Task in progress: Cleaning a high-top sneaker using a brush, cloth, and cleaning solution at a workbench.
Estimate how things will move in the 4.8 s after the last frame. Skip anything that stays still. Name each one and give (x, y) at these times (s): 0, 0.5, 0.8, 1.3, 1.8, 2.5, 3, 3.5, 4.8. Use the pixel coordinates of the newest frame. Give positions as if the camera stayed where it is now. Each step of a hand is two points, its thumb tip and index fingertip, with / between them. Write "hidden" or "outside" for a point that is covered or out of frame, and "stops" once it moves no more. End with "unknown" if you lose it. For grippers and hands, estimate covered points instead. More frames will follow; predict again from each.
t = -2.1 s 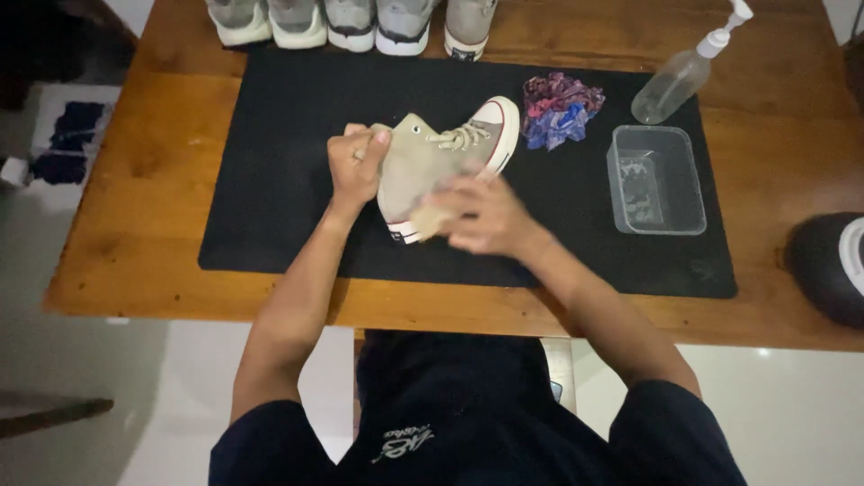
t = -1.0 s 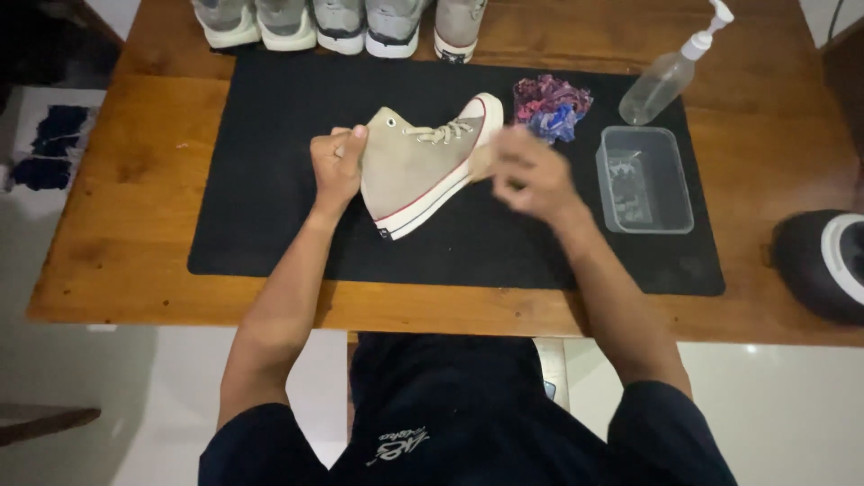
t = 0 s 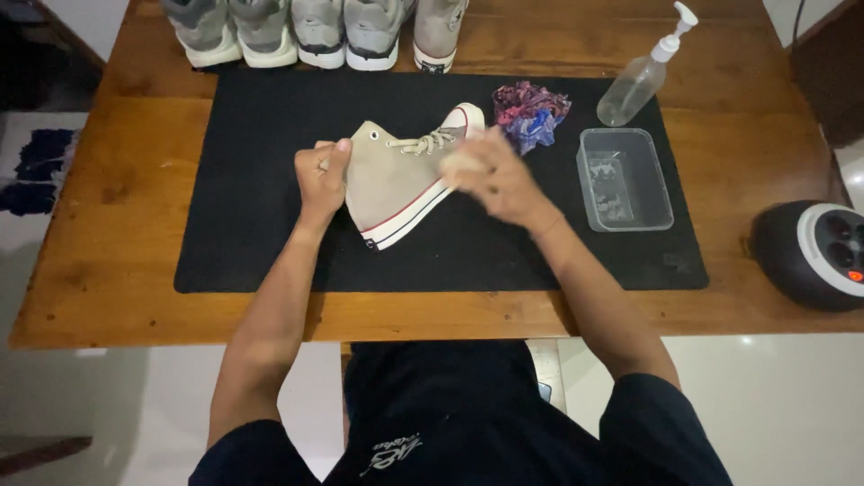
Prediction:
wooden shoe brush: (462, 166) (461, 176) (600, 103) (619, 180) (654, 102) (441, 193) (477, 151) (485, 145) (416, 222)
left hand: (346, 139)/(332, 184) (350, 145)/(338, 180) (348, 142)/(329, 181) (350, 141)/(325, 180) (347, 143)/(328, 180) (349, 143)/(330, 185) (363, 148)/(340, 186) (352, 146)/(335, 186) (345, 139)/(338, 184)
right hand: (461, 181)/(449, 179) (448, 199)/(435, 188) (584, 121)/(603, 104) (610, 180)/(620, 170) (630, 107)/(655, 92) (438, 214)/(432, 201) (476, 165)/(473, 154) (481, 162)/(484, 144) (406, 237)/(398, 208)

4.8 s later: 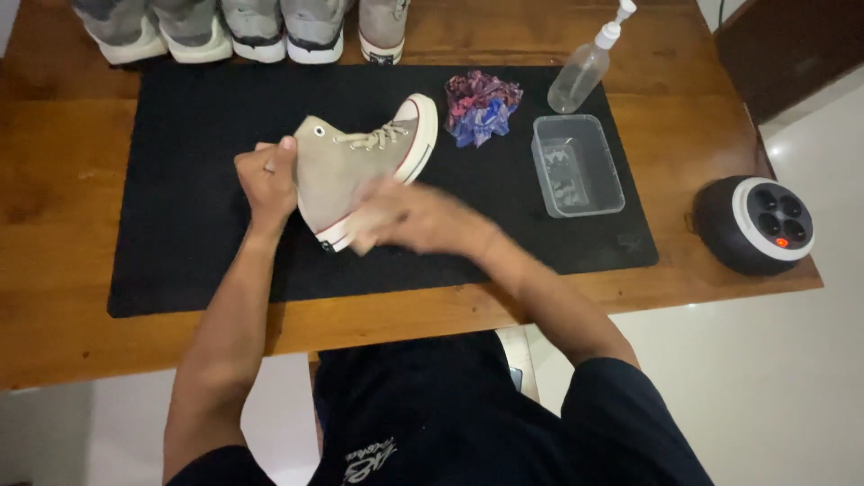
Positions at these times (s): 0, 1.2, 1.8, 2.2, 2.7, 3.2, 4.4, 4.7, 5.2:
wooden shoe brush: (370, 220) (489, 177) (489, 177) (489, 177) (489, 177) (489, 177) (489, 177) (497, 171) (512, 160)
pink and blue patterned cloth: (481, 108) (418, 141) (304, 243) (393, 171) (305, 240) (415, 101) (468, 102) stops
left hand: (289, 136)/(286, 185) (291, 136)/(291, 182) (294, 141)/(287, 184) (298, 139)/(293, 185) (297, 142)/(287, 186) (293, 141)/(276, 182) (354, 170)/(327, 209) (363, 203)/(332, 204) (358, 202)/(329, 206)
right hand: (362, 236)/(352, 206) (420, 142)/(409, 142) (296, 283)/(304, 273) (379, 184)/(385, 182) (297, 281)/(309, 279) (408, 103)/(410, 94) (463, 95)/(462, 76) (469, 148)/(474, 114) (496, 180)/(507, 159)

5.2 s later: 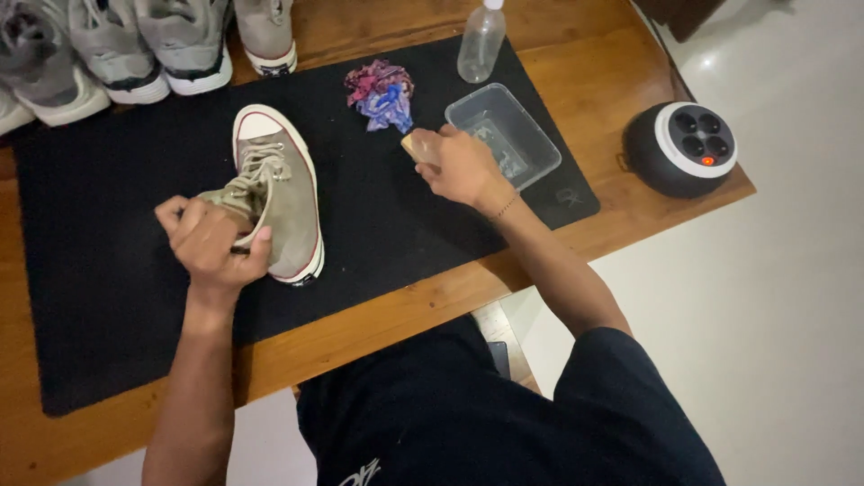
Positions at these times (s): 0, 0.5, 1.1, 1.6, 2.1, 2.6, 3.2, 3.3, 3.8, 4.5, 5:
beige high-top sneaker: (274, 196) (279, 196) (275, 198) (274, 197) (276, 197) (268, 202) (270, 193) (264, 191) (259, 195) (252, 206) (253, 201)
wooden shoe brush: (424, 147) (411, 129) (483, 130) (489, 130) (496, 123) (480, 134) (313, 285) (290, 272) (272, 275) (223, 270) (227, 283)
left hand: (271, 231)/(247, 241) (261, 223)/(236, 243) (263, 226)/(238, 246) (261, 224)/(240, 243) (263, 224)/(237, 248) (249, 256)/(234, 222) (314, 222)/(286, 223) (302, 218)/(267, 231) (280, 202)/(245, 242) (251, 220)/(241, 242) (242, 216)/(231, 245)
right hand: (419, 168)/(426, 144) (406, 149)/(404, 117) (484, 148)/(477, 118) (484, 146)/(488, 118) (492, 139)/(492, 111) (483, 150)/(485, 137) (351, 283)/(324, 295) (318, 273)/(299, 283) (322, 268)/(298, 271) (285, 267)/(265, 264) (276, 280)/(265, 282)

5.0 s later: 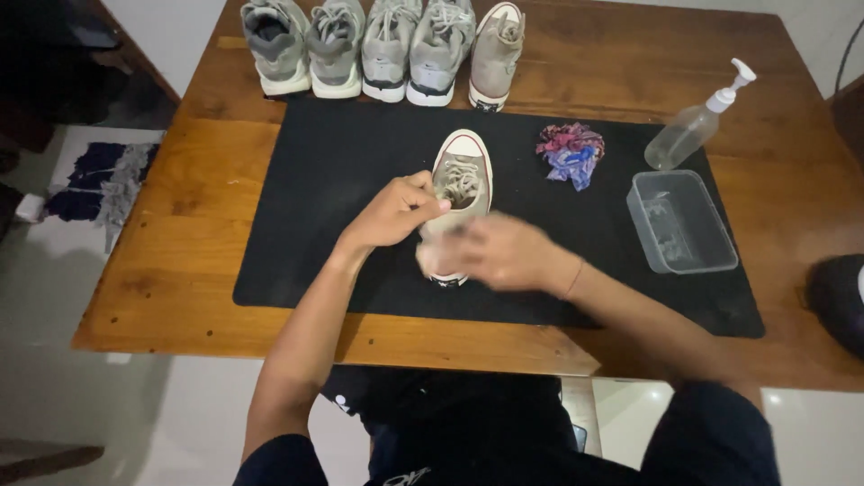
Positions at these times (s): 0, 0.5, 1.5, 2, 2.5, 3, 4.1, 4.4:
wooden shoe brush: (439, 254) (440, 273) (458, 267) (601, 179) (672, 222) (664, 146) (467, 244) (465, 252)
left hand: (445, 208)/(423, 228) (447, 208)/(427, 228) (451, 203)/(428, 223) (461, 224)/(448, 222) (459, 221)/(440, 224) (462, 214)/(443, 228) stops
right hand: (455, 269)/(443, 267) (474, 285)/(442, 282) (468, 279)/(455, 279) (581, 201)/(594, 177) (656, 228)/(669, 198) (645, 165)/(668, 131) (474, 260)/(464, 254) (469, 266)/(460, 261)

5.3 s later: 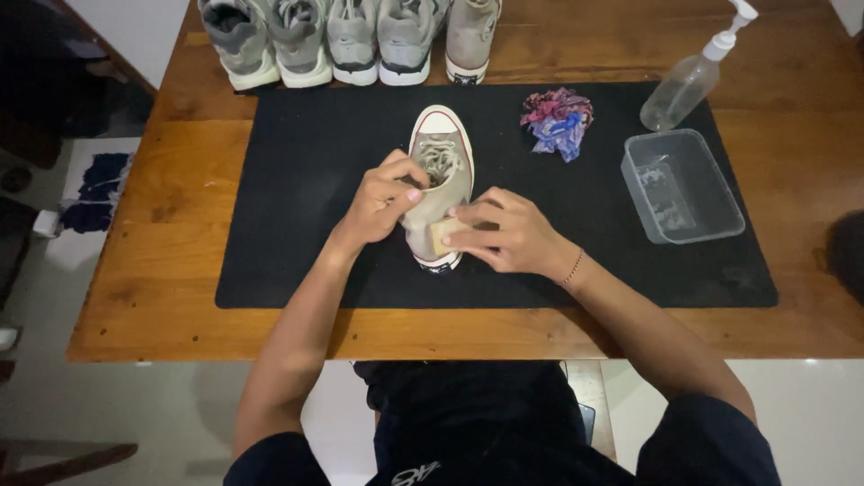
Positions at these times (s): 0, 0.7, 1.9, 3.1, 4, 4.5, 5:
wooden shoe brush: (450, 235) (520, 186) (534, 197) stops
pink and blue patterned cloth: (556, 121) (556, 121) (410, 205) (401, 210) (399, 235) (404, 254) (403, 253)
left hand: (423, 189)/(404, 218) (415, 182)/(412, 198) (391, 192)/(385, 207) (392, 188)/(409, 184) (395, 180)/(400, 201) stops
right hand: (455, 248)/(444, 243) (516, 205)/(518, 179) (415, 231)/(383, 210) (393, 238)/(380, 210) (395, 255)/(393, 237) (415, 268)/(403, 267) (411, 268)/(404, 264)

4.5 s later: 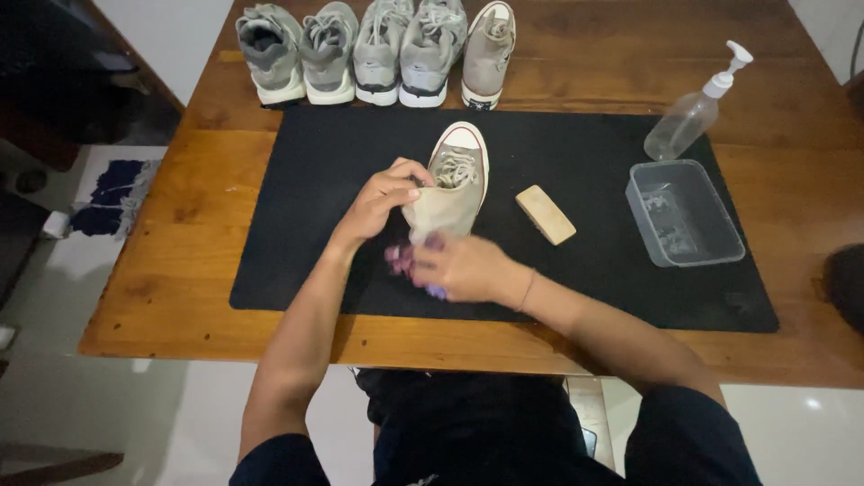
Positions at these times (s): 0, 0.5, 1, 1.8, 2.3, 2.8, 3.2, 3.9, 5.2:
pink and blue patterned cloth: (419, 262) (418, 260) (435, 250) (441, 265) (441, 246) (441, 238) (449, 223) (448, 205) (544, 150)
right hand: (429, 276)/(417, 275) (425, 276)/(418, 272) (436, 268)/(434, 262) (442, 285)/(440, 275) (443, 268)/(440, 251) (439, 254)/(436, 246) (445, 240)/(445, 232) (439, 219)/(436, 209) (540, 174)/(547, 131)

